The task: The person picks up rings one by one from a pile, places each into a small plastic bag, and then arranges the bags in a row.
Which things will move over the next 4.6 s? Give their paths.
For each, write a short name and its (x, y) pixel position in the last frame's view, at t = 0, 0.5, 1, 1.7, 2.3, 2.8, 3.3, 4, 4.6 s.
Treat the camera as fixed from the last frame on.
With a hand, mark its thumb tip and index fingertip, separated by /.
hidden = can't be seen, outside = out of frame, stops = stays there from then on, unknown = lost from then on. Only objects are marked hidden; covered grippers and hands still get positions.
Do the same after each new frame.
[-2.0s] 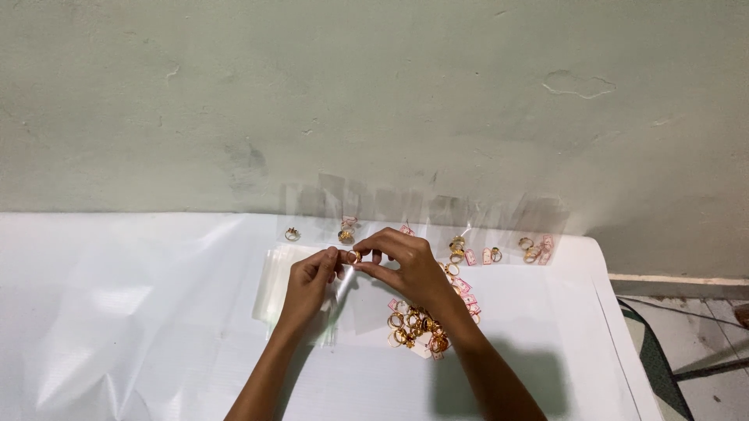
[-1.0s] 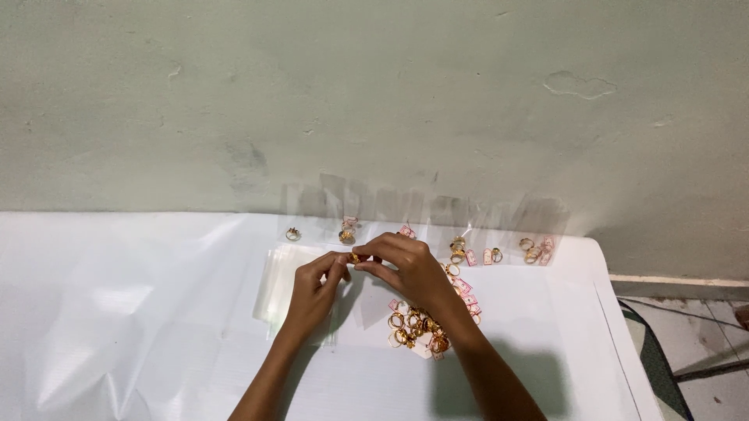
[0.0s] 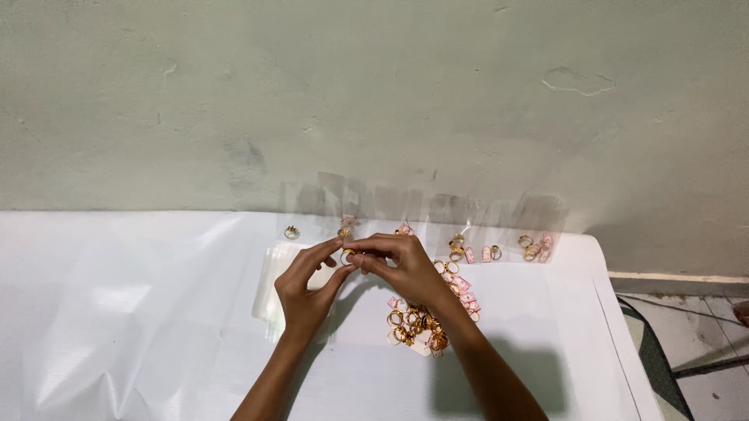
gold ring: (348, 256) (348, 255) (358, 262) (353, 255) (359, 246) (365, 243) (368, 243) (371, 233) (366, 251)
left hand: (353, 264)/(343, 242) (351, 262)/(346, 247) (360, 268)/(359, 254) (355, 262)/(351, 247) (351, 260)/(349, 248) (339, 256)/(346, 250) (342, 258)/(345, 250) (343, 258)/(344, 261) (348, 265)/(352, 266)
right hand: (354, 262)/(344, 249) (358, 254)/(349, 249) (356, 263)/(357, 261) (366, 249)/(356, 246) (363, 253)/(360, 239) (362, 252)/(364, 239) (363, 255)/(360, 234) (379, 239)/(375, 228) (371, 254)/(367, 248)

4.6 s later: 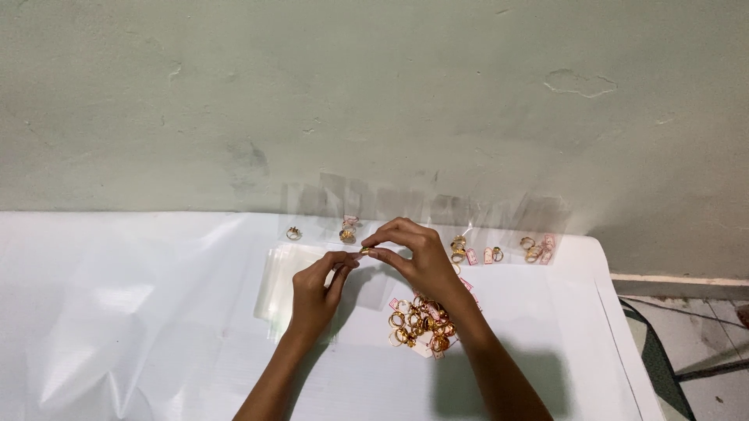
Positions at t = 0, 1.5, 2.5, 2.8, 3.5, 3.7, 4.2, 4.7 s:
gold ring: (367, 250) (364, 284) (367, 260) (382, 258) (377, 252) (371, 253) (373, 252) (361, 256)
small clear plastic bag: (370, 282) (362, 277) (369, 256) (375, 250) (368, 245) (361, 244) (362, 244) (348, 245)
clear bag with an ornate ring: (294, 223) (294, 223) (294, 223) (294, 223) (296, 220) (298, 212) (313, 214) (311, 211)
left hand: (349, 264)/(353, 265) (355, 261)/(339, 257) (357, 263)/(346, 255) (362, 274)/(348, 253) (294, 249)/(299, 242) (296, 246)/(300, 235) (301, 239)/(305, 231) (312, 234)/(320, 226)
right hand: (372, 253)/(368, 247) (368, 257)/(367, 255) (381, 257)/(387, 206) (392, 247)/(388, 242) (387, 243)/(383, 237) (379, 243)/(376, 239) (381, 242)/(378, 238) (371, 249)/(367, 247)

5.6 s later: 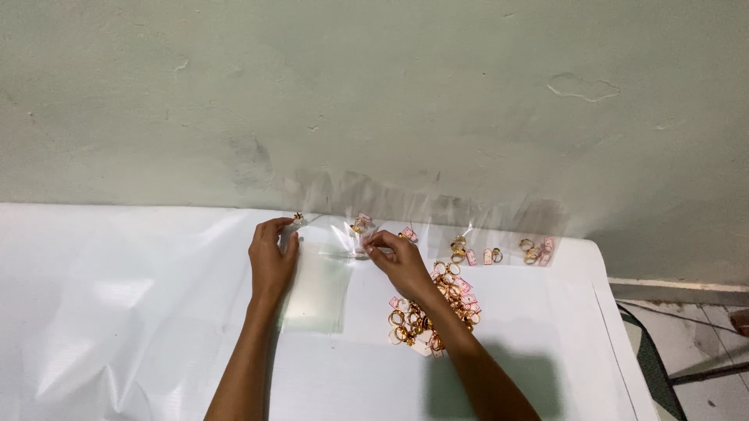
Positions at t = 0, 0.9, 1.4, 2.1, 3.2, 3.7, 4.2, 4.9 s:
gold ring: (360, 254) (311, 230) (317, 233) stops
small clear plastic bag: (344, 240) (315, 213) (323, 212) stops
small clear plastic bag: hidden hidden hidden (311, 286) (351, 245) (350, 244) (328, 255) (347, 251)
left hand: (295, 235)/(290, 223) (281, 241)/(275, 220) (286, 239)/(290, 215) (289, 240)/(290, 223) (337, 262)/(324, 245) (316, 238)/(318, 246) (309, 234)/(308, 234) (305, 232)/(302, 232)
right hand: (370, 250)/(366, 248) (320, 218)/(325, 196) (352, 264)/(346, 259) (329, 295)/(329, 264) (363, 253)/(365, 217) (368, 247)/(372, 213) (337, 273)/(333, 261) (376, 244)/(373, 227)

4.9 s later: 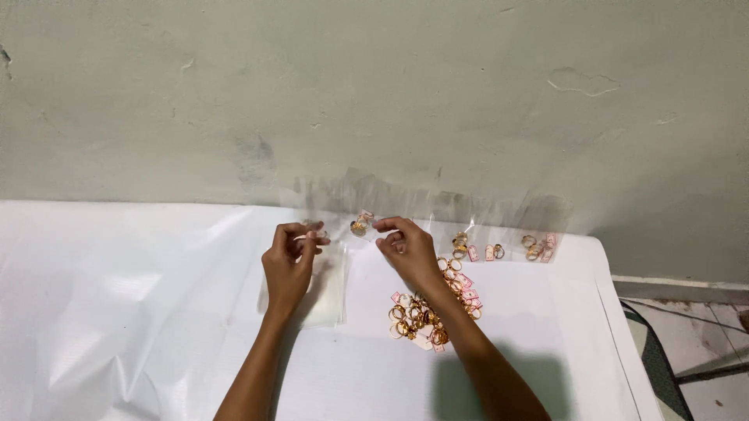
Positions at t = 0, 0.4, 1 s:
small clear plastic bag: (351, 250) (366, 265) (345, 261)
left hand: (309, 231)/(307, 231) (344, 259)/(344, 250) (325, 238)/(315, 230)
right hand: (380, 243)/(376, 226) (381, 229)/(379, 217) (392, 306)/(390, 297)

